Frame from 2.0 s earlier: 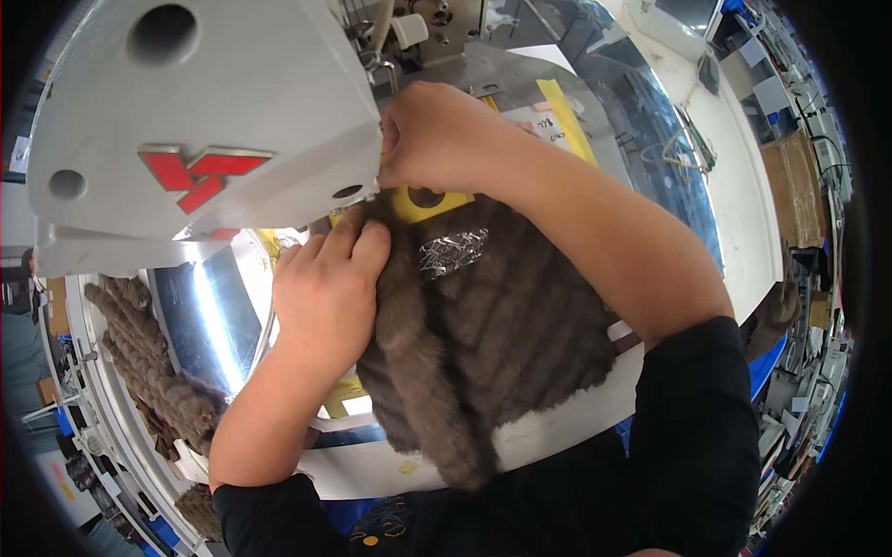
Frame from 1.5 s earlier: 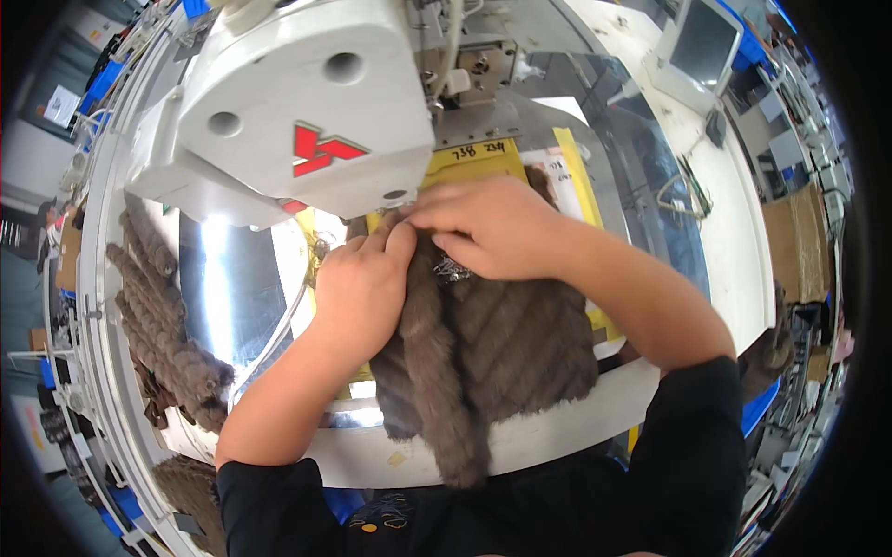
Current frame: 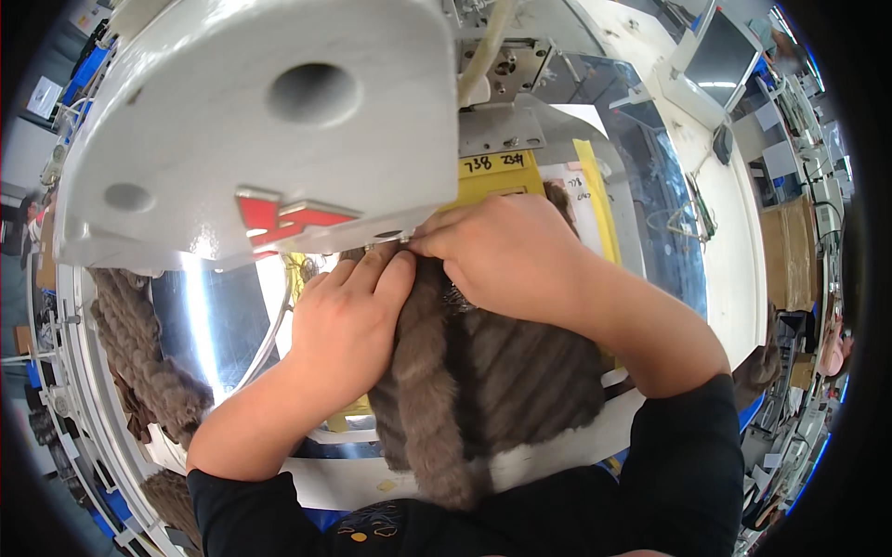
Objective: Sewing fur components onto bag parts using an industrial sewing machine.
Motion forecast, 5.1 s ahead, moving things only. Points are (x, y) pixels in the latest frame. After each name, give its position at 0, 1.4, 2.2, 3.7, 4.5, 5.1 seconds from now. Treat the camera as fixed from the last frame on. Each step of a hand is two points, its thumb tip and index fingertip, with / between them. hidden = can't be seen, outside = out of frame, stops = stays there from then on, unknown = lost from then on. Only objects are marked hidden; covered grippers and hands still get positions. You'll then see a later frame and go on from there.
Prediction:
brown fur handle strip: (425, 379) (450, 387) (452, 368) (395, 377) (392, 394) (390, 389)
left hand: (388, 299)/(400, 263) (406, 329)/(429, 270) (394, 303)/(416, 233) (329, 279)/(362, 217) (334, 312)/(372, 241) (333, 308)/(371, 240)
right hand: (459, 256)/(429, 245) (470, 232)/(444, 231) (463, 189)/(444, 180) (441, 267)/(430, 254) (443, 304)/(437, 292) (442, 301)/(437, 291)

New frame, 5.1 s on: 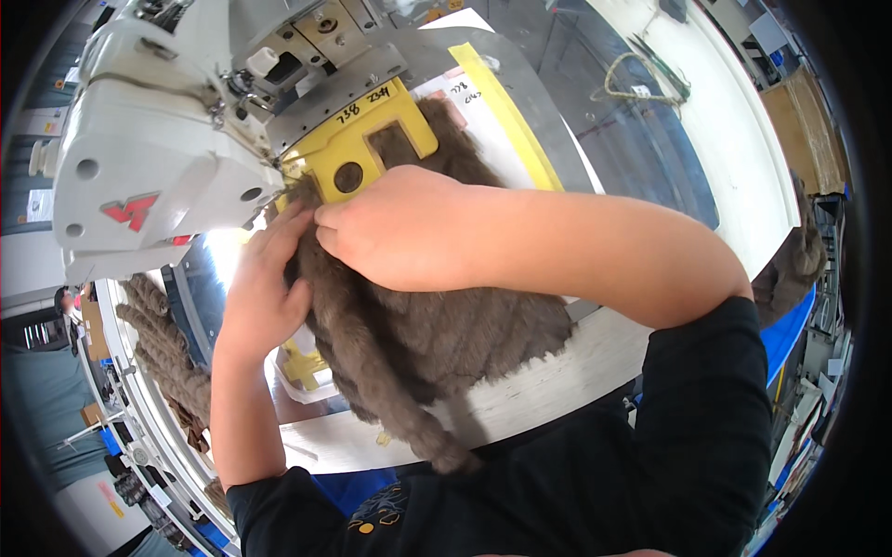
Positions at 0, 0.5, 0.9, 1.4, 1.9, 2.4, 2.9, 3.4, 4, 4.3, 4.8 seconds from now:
brown fur handle strip: (351, 341) (375, 350) (301, 380) (246, 430) (261, 459) (278, 444) (287, 457) (312, 412) (290, 339) (269, 328) (241, 329)
left hand: (291, 280)/(304, 213) (359, 373)/(373, 321) (338, 413)/(303, 396) (290, 502)/(244, 493) (339, 528)/(290, 527) (351, 521)/(321, 522) (354, 532)/(338, 533) (411, 536)/(379, 499) (418, 336)/(394, 330) (396, 338)/(382, 325) (369, 349)/(343, 336)
right hand: (370, 246)/(370, 239) (377, 238)/(349, 222) (388, 229)/(369, 215) (394, 255)/(364, 232) (343, 478)/(354, 447) (303, 499)/(333, 513) (310, 501)/(337, 515) (394, 495)/(430, 492) (437, 314)/(475, 283) (404, 319)/(430, 283) (333, 362)/(318, 315)

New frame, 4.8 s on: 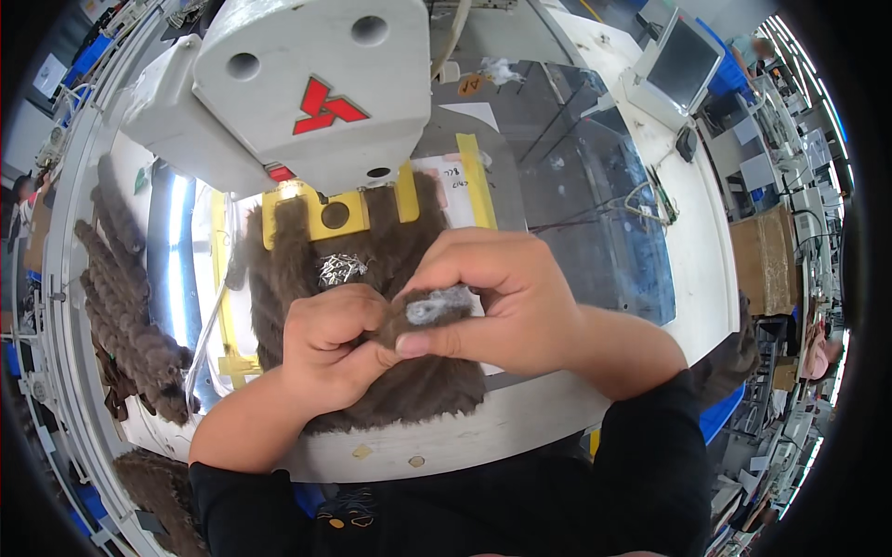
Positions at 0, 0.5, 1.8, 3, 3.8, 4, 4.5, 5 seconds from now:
brown fur handle strip: (290, 295) (307, 316) (384, 335) (383, 346) (379, 348) (379, 347) (384, 346) (395, 343)
left hand: (419, 350)/(388, 334) (425, 313)/(440, 264) (369, 246)/(380, 219) (369, 242)/(376, 222) (364, 242)/(372, 222) (366, 243)/(376, 219) (370, 247)/(379, 222) (371, 286)/(396, 237)
right hand: (408, 351)/(408, 303) (435, 243)/(452, 237) (404, 187)/(401, 171) (437, 224)/(409, 213) (433, 222)/(419, 220) (431, 220)/(426, 223) (432, 212)/(406, 209) (438, 200)/(410, 200)

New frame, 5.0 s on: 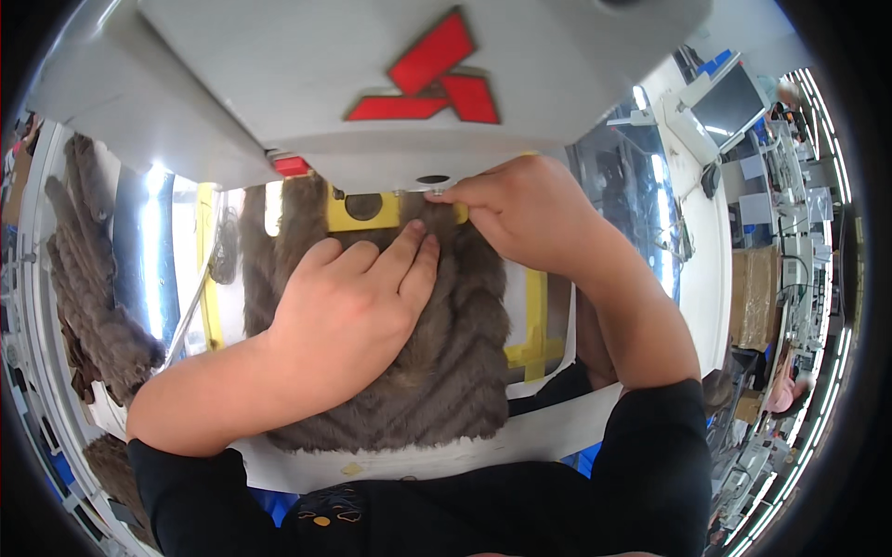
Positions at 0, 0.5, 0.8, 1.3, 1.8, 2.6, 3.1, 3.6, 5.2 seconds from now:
brown fur handle strip: (411, 365) (422, 344) (416, 341) (413, 326) (379, 335) (333, 338) (344, 353) (357, 370) (460, 349)
brown chevron fur bag panel: (443, 355) (443, 355) (443, 355) (443, 355) (443, 355) (443, 355) (443, 355) (443, 355) (502, 350)
left hand: (388, 296)/(425, 241) (390, 287)/(424, 231) (389, 274)/(418, 221) (380, 259)/(406, 206) (351, 259)/(379, 197) (298, 229)/(356, 174) (308, 248)/(370, 190) (328, 273)/(387, 210) (436, 361)/(430, 340)
right hand: (477, 202)/(442, 195) (480, 196)/(450, 190) (477, 182)/(451, 180) (459, 162)/(446, 151) (469, 192)/(447, 179) (443, 244)/(428, 231) (439, 262)/(439, 261) (439, 278)/(439, 272) (554, 267)/(536, 232)

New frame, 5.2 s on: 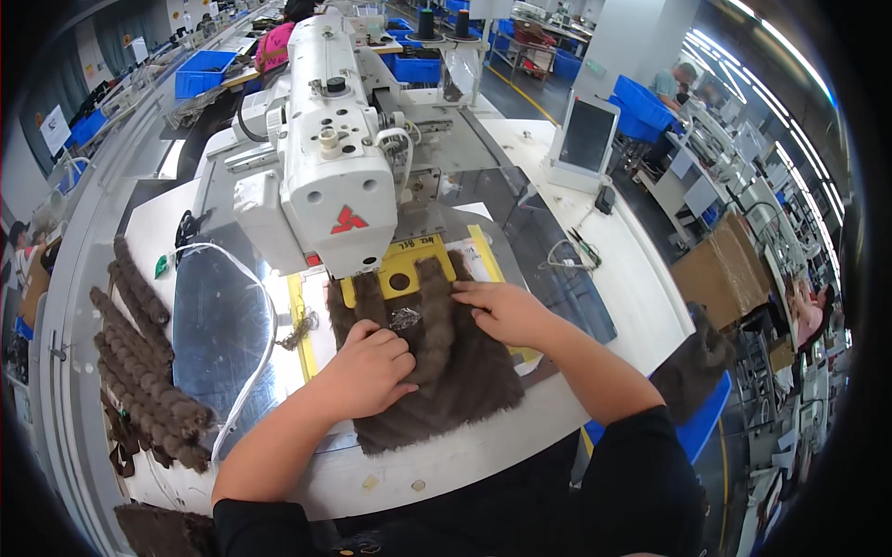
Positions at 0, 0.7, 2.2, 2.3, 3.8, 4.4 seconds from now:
brown fur handle strip: (425, 376) (482, 390) hidden hidden hidden hidden
brown chevron fur bag panel: (453, 369) (533, 392) hidden hidden hidden hidden
brown chevron fur bag panel with black tabs: (164, 532) (164, 532) (164, 532) (164, 532) (182, 547) (178, 550)
left hand: (412, 389)/(403, 372) (404, 427)/(411, 370) (399, 412)/(398, 375) (362, 423)/(357, 388) (147, 551)/(134, 554) unknown
right hand: (479, 313)/(460, 295) (535, 336)/(535, 320) (674, 323)/(681, 309) (650, 314)/(653, 301) (589, 306)/(586, 302) (585, 310)/(583, 305)

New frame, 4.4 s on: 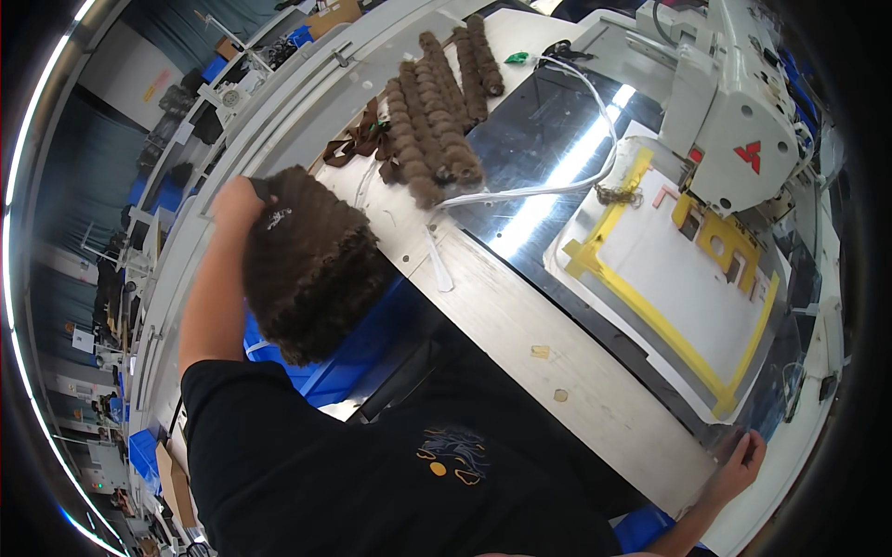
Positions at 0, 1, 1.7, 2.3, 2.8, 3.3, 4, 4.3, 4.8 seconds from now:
brown chevron fur bag panel with black tabs: (300, 244) (805, 402) (642, 381) (628, 375) (642, 344) (652, 338) (643, 378) (648, 352) (654, 343)
left hand: (272, 201)/(245, 189) (711, 268)/(748, 151) (618, 288)/(639, 284) (657, 216)/(637, 209) (662, 176)/(668, 156) (646, 187)/(641, 167) (620, 302)/(649, 273) (619, 271)/(644, 246) (635, 261)/(655, 240)
right hand: (750, 438)/(752, 434) (783, 393)/(809, 370) (706, 381)/(711, 356) (746, 312)/(742, 319) (758, 286)/(761, 304) (766, 300)/(764, 299) (713, 379)/(723, 370) (720, 351)/(728, 346) (729, 342)/(736, 333)

